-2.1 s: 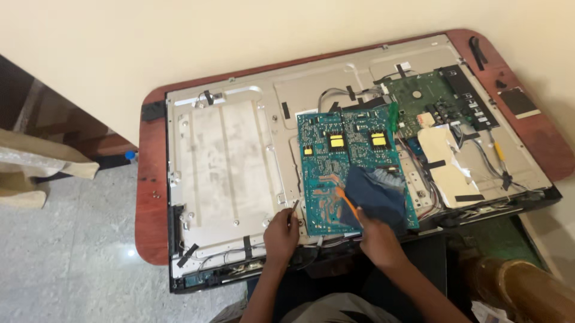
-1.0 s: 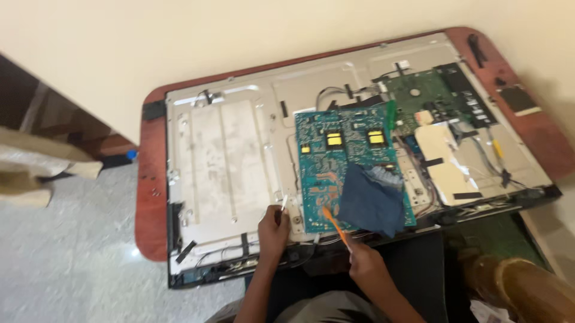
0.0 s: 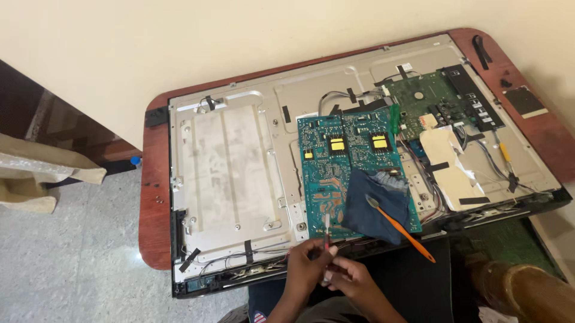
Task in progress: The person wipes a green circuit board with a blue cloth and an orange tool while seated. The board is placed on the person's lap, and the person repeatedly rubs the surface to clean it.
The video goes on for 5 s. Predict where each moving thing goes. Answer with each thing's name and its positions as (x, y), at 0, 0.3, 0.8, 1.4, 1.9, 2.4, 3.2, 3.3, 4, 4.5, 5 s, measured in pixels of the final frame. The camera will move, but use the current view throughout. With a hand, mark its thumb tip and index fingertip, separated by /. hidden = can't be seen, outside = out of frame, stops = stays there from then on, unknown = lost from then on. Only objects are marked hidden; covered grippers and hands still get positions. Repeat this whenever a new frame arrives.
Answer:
thin metal scraper with red grip: (326, 245) (333, 259) (349, 258) (351, 237) (353, 221) (357, 221) (356, 223) (358, 226) (363, 216) (358, 215) (358, 215)
left hand: (333, 249)/(330, 246) (329, 240)/(327, 230) (324, 240)/(329, 239) (327, 233)/(313, 203) (329, 238)/(312, 193) (328, 234)/(313, 190) (330, 234)/(315, 189) (329, 234)/(314, 189) (316, 222)/(315, 188) (319, 214)/(314, 187) (318, 215)/(313, 187)
right hand: (330, 274)/(322, 265) (336, 278)/(332, 268) (357, 274)/(361, 259) (340, 231)/(336, 221) (345, 225)/(345, 221) (346, 226)/(348, 221) (348, 228)/(350, 224) (348, 227)/(350, 222) (353, 218)/(354, 216) (349, 220)/(350, 218) (347, 219)/(348, 216)

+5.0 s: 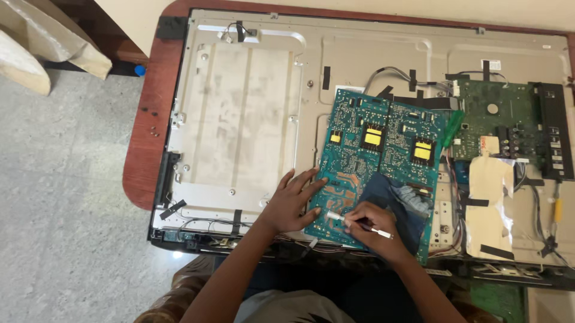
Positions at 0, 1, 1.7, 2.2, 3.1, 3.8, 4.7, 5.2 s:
thin metal scraper with red grip: (360, 225) (360, 223) (363, 216) (365, 220) (364, 222) (366, 217) (364, 219) (352, 201)
right hand: (347, 224)/(349, 222) (350, 222)/(351, 220) (355, 213)/(354, 213) (351, 214)/(351, 213) (352, 216)/(352, 215) (353, 212)/(352, 212) (351, 218)/(350, 216) (341, 205)/(345, 198)

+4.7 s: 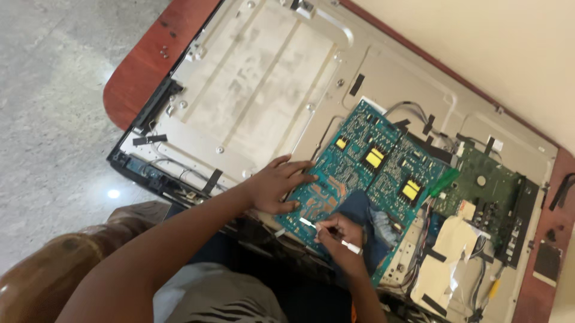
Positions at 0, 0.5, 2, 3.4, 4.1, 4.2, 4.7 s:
thin metal scraper with red grip: (331, 235) (328, 213) (319, 202) (311, 239) (321, 229) (321, 231) (305, 254)
left hand: (293, 210)/(313, 180) (295, 207)/(311, 180) (296, 202)/(314, 182) (297, 200)/(314, 181) stops
right hand: (319, 228)/(319, 227) (316, 212)/(322, 208) (311, 199)/(315, 198) (304, 230)/(303, 227) (309, 227)/(313, 220) (308, 228)/(313, 221) (296, 240)/(302, 240)

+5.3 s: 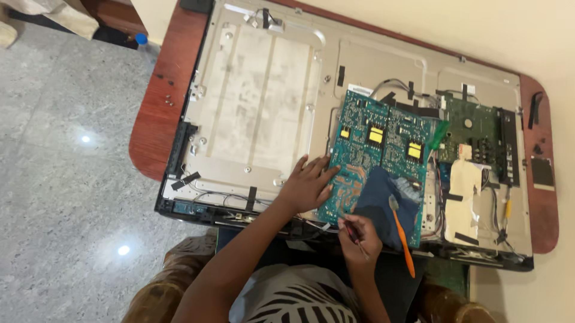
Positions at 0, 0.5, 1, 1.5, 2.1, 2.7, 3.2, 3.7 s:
thin metal scraper with red grip: (350, 231) (351, 238) (342, 241) (357, 238) (347, 236) stops

